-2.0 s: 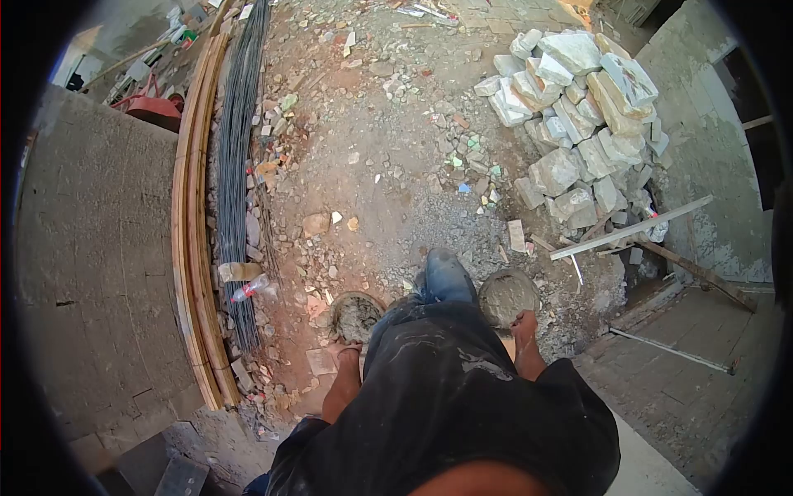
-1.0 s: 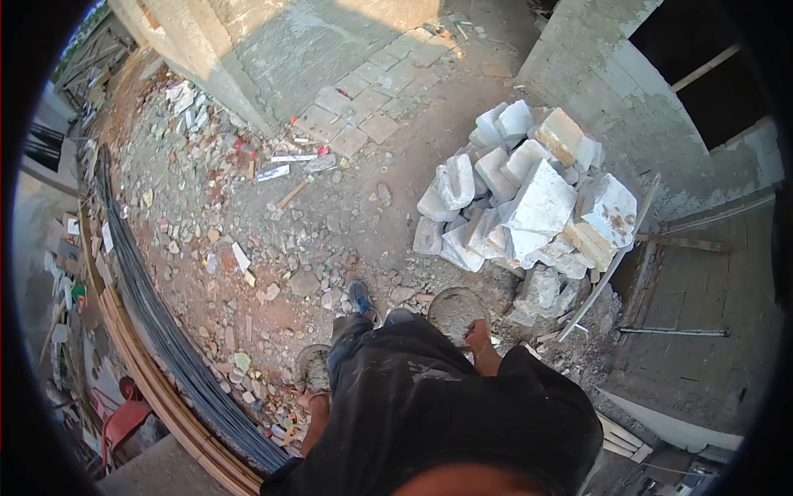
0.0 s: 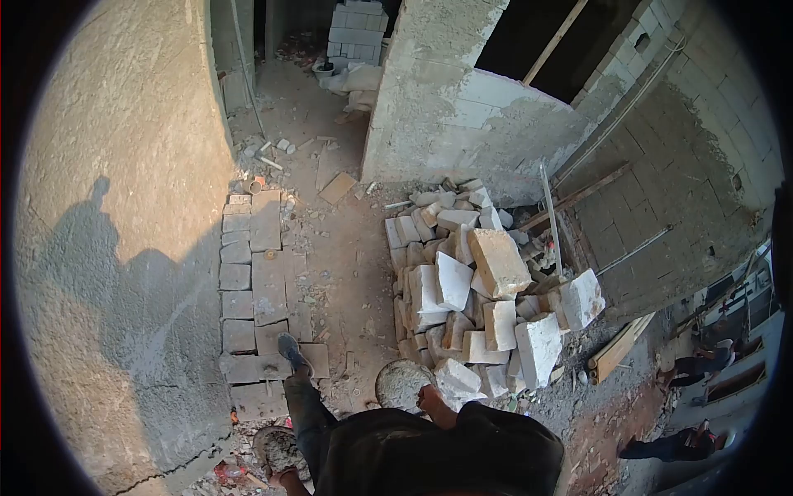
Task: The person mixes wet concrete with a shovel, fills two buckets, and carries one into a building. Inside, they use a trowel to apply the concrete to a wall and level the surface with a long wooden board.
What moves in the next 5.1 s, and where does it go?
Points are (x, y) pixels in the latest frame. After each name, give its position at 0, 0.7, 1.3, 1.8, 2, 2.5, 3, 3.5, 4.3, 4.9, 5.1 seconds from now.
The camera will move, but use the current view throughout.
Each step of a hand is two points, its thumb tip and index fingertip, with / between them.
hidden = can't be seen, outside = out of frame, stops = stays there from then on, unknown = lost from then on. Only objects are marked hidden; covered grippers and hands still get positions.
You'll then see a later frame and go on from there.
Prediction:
orange-rimmed bucket of lumpy concrete: (279, 450) (207, 231) (247, 115) (286, 75) (301, 70) (356, 51) (402, 49) (426, 54) (449, 39) (437, 26) (433, 20)
gray bucket of smooth concrete: (405, 386) (327, 226) (329, 123) (342, 87) (352, 73) (393, 63) (436, 60) (466, 75) (487, 59) (466, 34) (461, 29)
left hand: (265, 463)/(270, 458) (194, 262)/(200, 267) (231, 136)/(232, 148) (272, 86)/(270, 96) (288, 80)/(286, 88) (344, 55)/(341, 62) (388, 54)/(390, 58) (413, 60)/(409, 62) (436, 47)/(435, 49) (427, 33)/(426, 35) (424, 26)/(422, 30)
right hand: (414, 391)/(416, 389) (342, 261)/(347, 258) (341, 153)/(339, 153) (333, 110)/(338, 112) (343, 93)/(347, 96) (385, 79)/(387, 81) (428, 74)/(430, 74) (459, 87)/(461, 88) (491, 70)/(491, 71) (473, 43)/(474, 43) (465, 38)/(465, 37)

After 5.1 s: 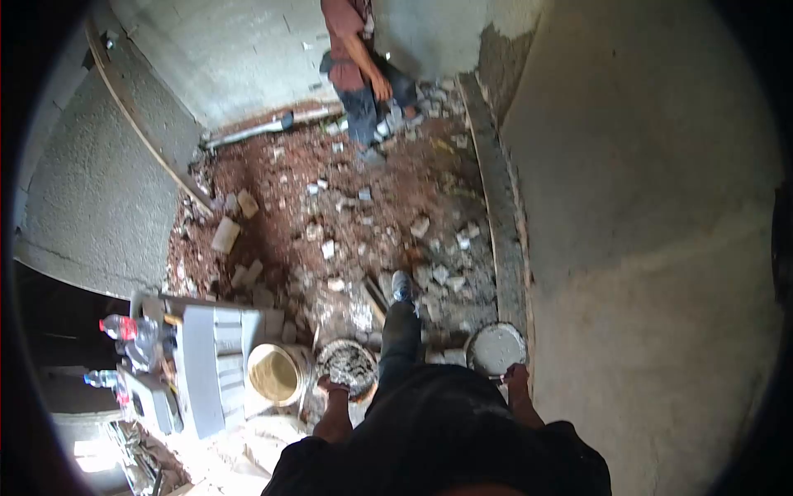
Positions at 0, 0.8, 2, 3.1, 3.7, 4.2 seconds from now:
orange-rimmed bucket of lumpy concrete: (346, 368) (357, 163) (400, 149) (396, 158) stops
gray bucket of smooth concrete: (497, 350) (470, 183) (445, 141) stops
left hand: (326, 369)/(329, 369) (336, 179)/(344, 183) (394, 164)/(395, 165) (352, 163)/(357, 166) (375, 195)/(374, 197) (406, 238)/(405, 238)
right hand: (502, 375)/(508, 368) (483, 179)/(485, 179) (447, 133)/(452, 135) (439, 162)/(443, 165) (467, 157)/(469, 159) (434, 131)/(438, 132)

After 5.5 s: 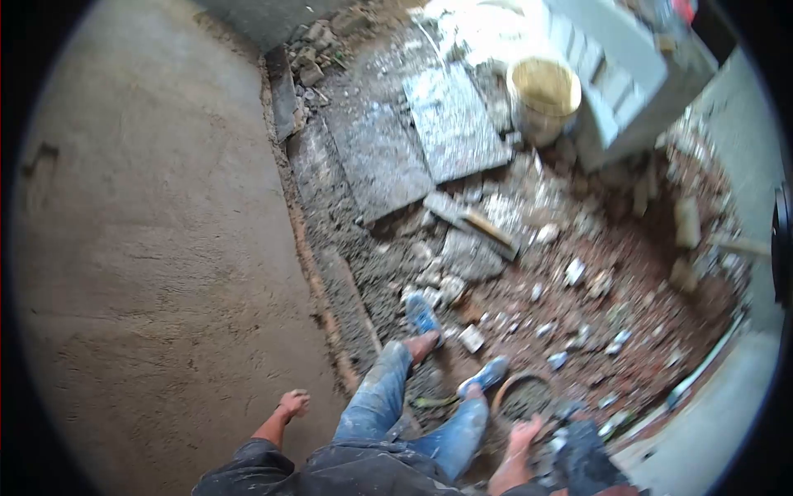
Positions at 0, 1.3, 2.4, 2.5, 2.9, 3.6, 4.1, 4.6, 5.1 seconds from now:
orange-rimmed bucket of lumpy concrete: (524, 401) (402, 79) (354, 3) (346, 3) (337, 7) stops
wooden-handled metal trowel: hidden (324, 59) (324, 59) (324, 59) (324, 59) (324, 59) (324, 61) (284, 12) outside
left hand: (306, 390)/(310, 389) (245, 85)/(250, 87) (216, 22)/(213, 20) (231, 29)/(229, 29) (239, 36)/(240, 39) (276, 22)/(273, 31) (297, 26)/(284, 40) (283, 30)/(274, 42) (274, 38)/(273, 45)
right hand: (523, 416)/(536, 411) (396, 58)/(397, 63) outside outside outside/(330, 0) (315, 21)/(317, 21) (324, 62)/(327, 62) (292, 3)/(295, 3) outside

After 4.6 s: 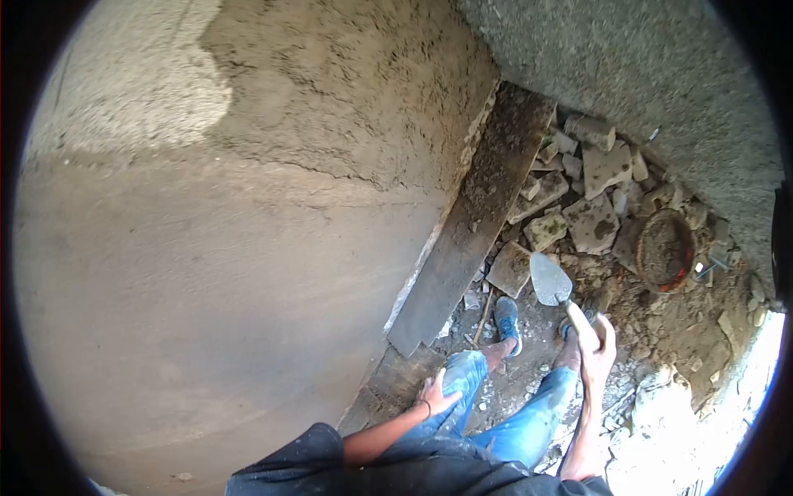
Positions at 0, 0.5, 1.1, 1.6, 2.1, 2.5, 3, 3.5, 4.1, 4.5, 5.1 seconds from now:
wooden-handled metal trowel: (559, 293) (662, 322) (655, 308) (704, 236) (677, 250) (658, 262) (672, 252) (657, 268) (670, 276) (665, 270) (664, 269)
left hand: (460, 391)/(442, 365) (438, 379)/(433, 369) (470, 384)/(467, 374) (475, 385)/(473, 375) (458, 390)/(457, 382) (460, 386)/(458, 379) (456, 395)/(455, 388) (457, 406)/(455, 399) (523, 370)/(523, 357) (554, 306)/(620, 242) (548, 311)/(618, 264)
right hand: (581, 332)/(594, 316) (641, 352)/(650, 348) (671, 326)/(673, 321) (712, 253)/(713, 251) (674, 273)/(678, 270) (649, 278)/(654, 272) (667, 267)/(666, 270) (663, 266)/(658, 265) (664, 294)/(669, 284) (658, 276)/(659, 283) (651, 276)/(656, 276)

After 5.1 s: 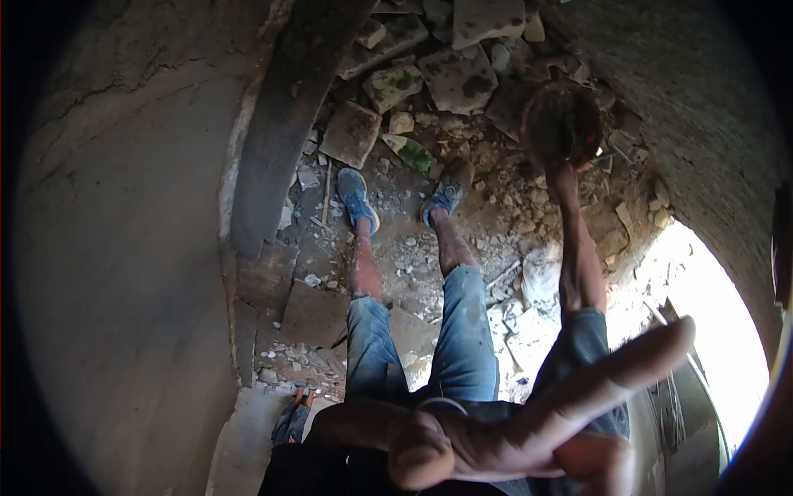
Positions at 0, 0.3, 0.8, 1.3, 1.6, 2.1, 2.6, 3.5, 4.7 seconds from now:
wooden-handled metal trowel: (564, 149) (564, 161) (561, 154) (542, 188) stops
left hand: (414, 400)/(636, 277) (370, 307)/(357, 281) (395, 369)/(374, 359) (382, 382)/(380, 372) (409, 370)/(414, 358) (445, 372)/(448, 360) (461, 374)/(463, 359) (480, 371)/(478, 360) (383, 444)/(385, 428)
right hand: (549, 157)/(554, 156) (554, 175)/(556, 172) (544, 184)/(552, 163) (472, 336)/(468, 294) (495, 332)/(487, 295) (494, 335)/(466, 320) (500, 301)/(477, 279) (539, 291)/(530, 266) (527, 299)/(526, 284)

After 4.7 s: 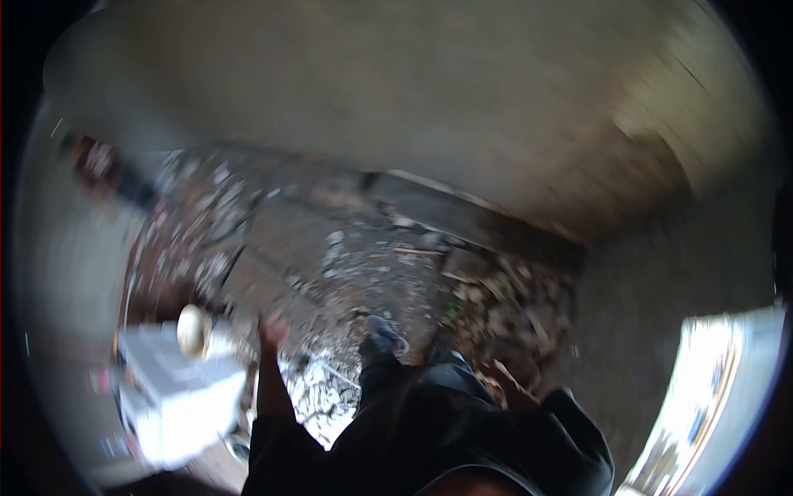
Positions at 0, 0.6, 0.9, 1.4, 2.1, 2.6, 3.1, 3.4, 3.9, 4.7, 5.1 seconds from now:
long wooden leveling board: hidden (170, 185) (170, 185) (170, 185) (189, 136) (245, 96) (349, 172) (427, 196) (477, 230) (479, 235) (471, 234)
left hand: (260, 309)/(280, 310) (172, 259)/(170, 257) (164, 200)/(160, 200) (122, 148)/(115, 158) (164, 104)/(164, 99) (126, 62)/(144, 29) (166, 54)/(174, 19) (272, 42)/(293, 26) (290, 122)/(298, 119) (396, 155)/(397, 174) (418, 183)/(423, 185)
right hand: (478, 364)/(477, 364) (412, 288)/(417, 290) (388, 270)/(394, 272) (279, 142)/(283, 142) (256, 231)/(265, 235) (291, 225)/(297, 231) (412, 227)/(410, 221) (506, 249)/(502, 241) (551, 213)/(555, 206) (547, 199)/(542, 206) (541, 216)/(536, 222)

